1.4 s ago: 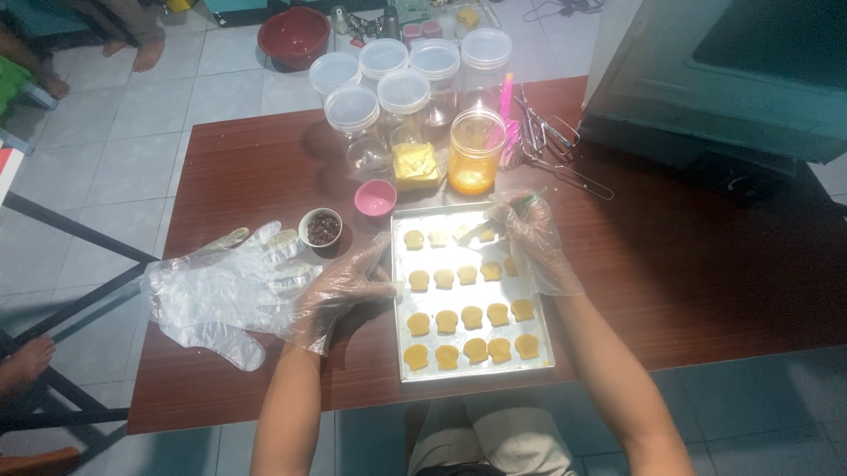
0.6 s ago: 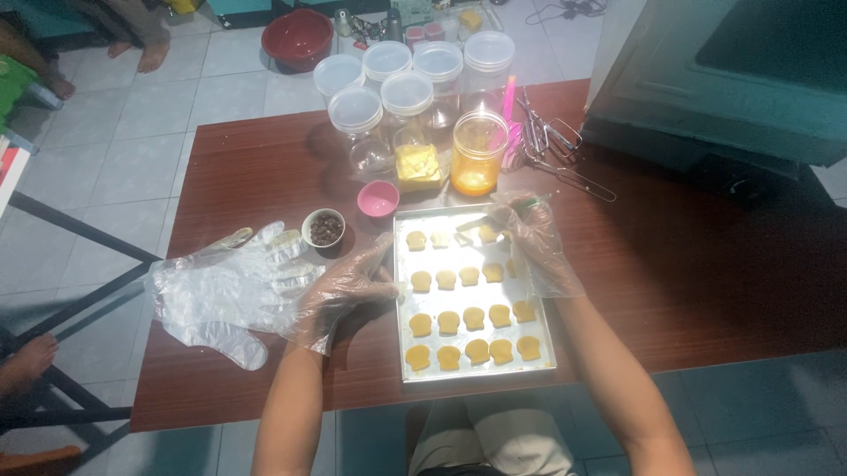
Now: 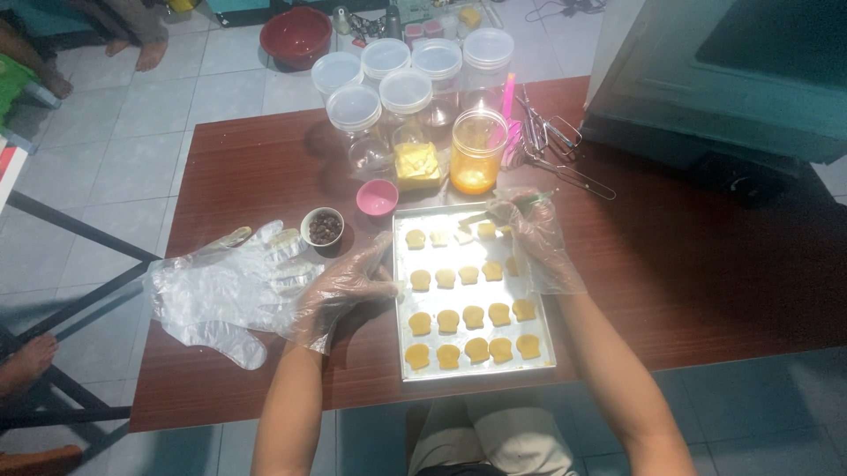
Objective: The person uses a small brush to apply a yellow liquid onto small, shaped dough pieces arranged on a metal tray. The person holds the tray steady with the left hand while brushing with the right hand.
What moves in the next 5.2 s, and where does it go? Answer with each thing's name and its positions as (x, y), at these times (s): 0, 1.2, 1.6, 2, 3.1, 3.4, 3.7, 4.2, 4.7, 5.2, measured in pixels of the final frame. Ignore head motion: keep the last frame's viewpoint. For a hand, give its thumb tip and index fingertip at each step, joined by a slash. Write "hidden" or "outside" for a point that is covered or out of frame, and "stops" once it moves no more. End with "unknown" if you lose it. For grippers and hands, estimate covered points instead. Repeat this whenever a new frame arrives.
right hand: (490, 201)/(500, 203) (495, 205)/(502, 207) (496, 201)/(502, 203) (491, 209)/(499, 208) (508, 201)/(512, 203) (497, 199)/(501, 203) (490, 203)/(497, 208) (498, 203)/(502, 209) (492, 209)/(501, 213) (495, 212)/(499, 211)

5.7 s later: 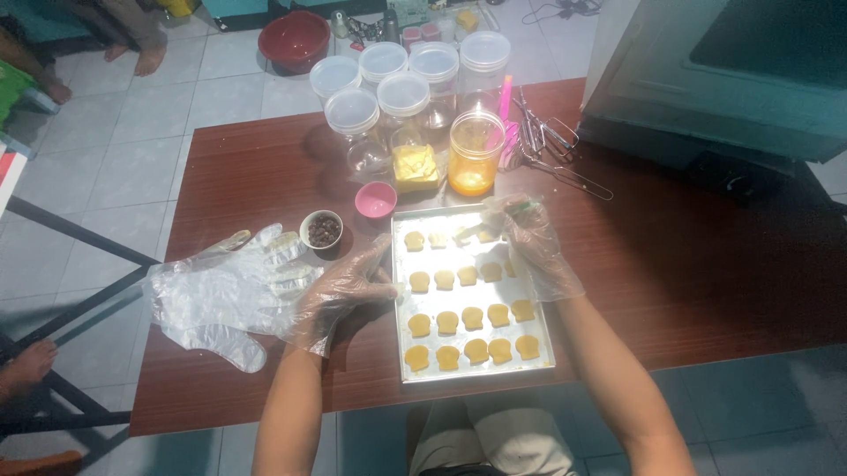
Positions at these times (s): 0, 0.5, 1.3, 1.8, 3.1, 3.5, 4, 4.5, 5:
left hand: (405, 300)/(406, 243) (402, 300)/(403, 243) (407, 307)/(405, 247) (401, 304)/(401, 245) (407, 300)/(409, 260) (409, 300)/(408, 251) stops

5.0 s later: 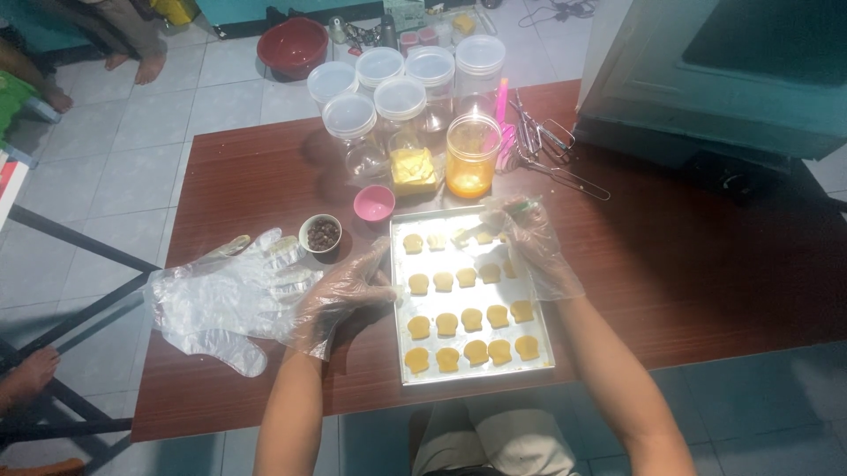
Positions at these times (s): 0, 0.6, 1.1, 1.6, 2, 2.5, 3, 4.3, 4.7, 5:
right hand: (483, 212)/(487, 214) (492, 205)/(493, 208) (477, 219)/(485, 221) (497, 201)/(499, 205) (485, 219)/(492, 221) (485, 213)/(490, 210) (489, 207)/(492, 212) (480, 220)/(486, 221) (495, 202)/(497, 204) (487, 215)/(492, 219)

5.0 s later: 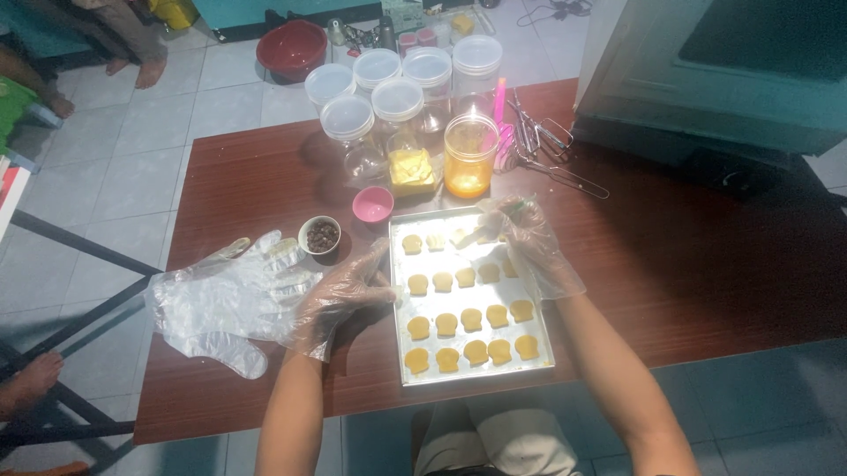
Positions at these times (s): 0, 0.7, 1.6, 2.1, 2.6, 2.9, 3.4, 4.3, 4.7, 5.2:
right hand: (485, 214)/(491, 218) (484, 217)/(488, 216) (495, 201)/(494, 202) (498, 206)/(499, 205) (486, 217)/(487, 213) (485, 215)/(491, 211) (485, 208)/(487, 211) (479, 217)/(479, 216) (484, 208)/(485, 211) (498, 201)/(498, 202)

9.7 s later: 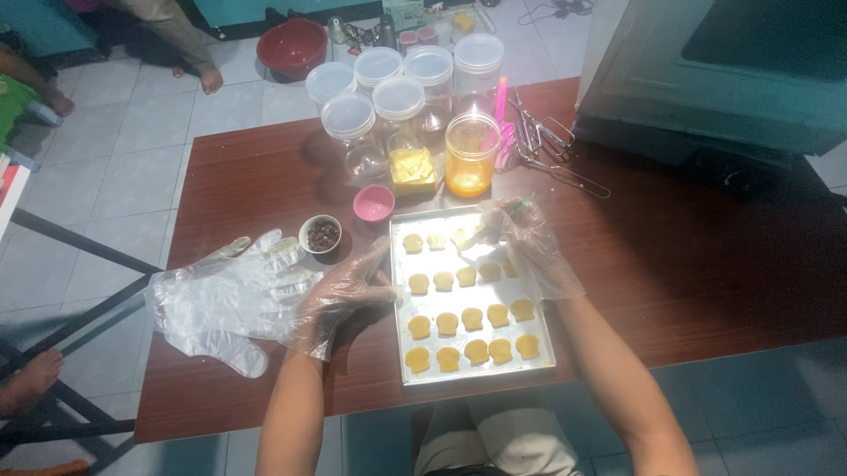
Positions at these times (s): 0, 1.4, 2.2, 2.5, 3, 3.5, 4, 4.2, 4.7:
right hand: (488, 214)/(495, 216) (486, 203)/(491, 207) (485, 212)/(485, 216) (490, 203)/(489, 207) (479, 210)/(494, 201) (483, 212)/(497, 196) (481, 211)/(495, 198) (482, 214)/(490, 199) (486, 204)/(498, 195)

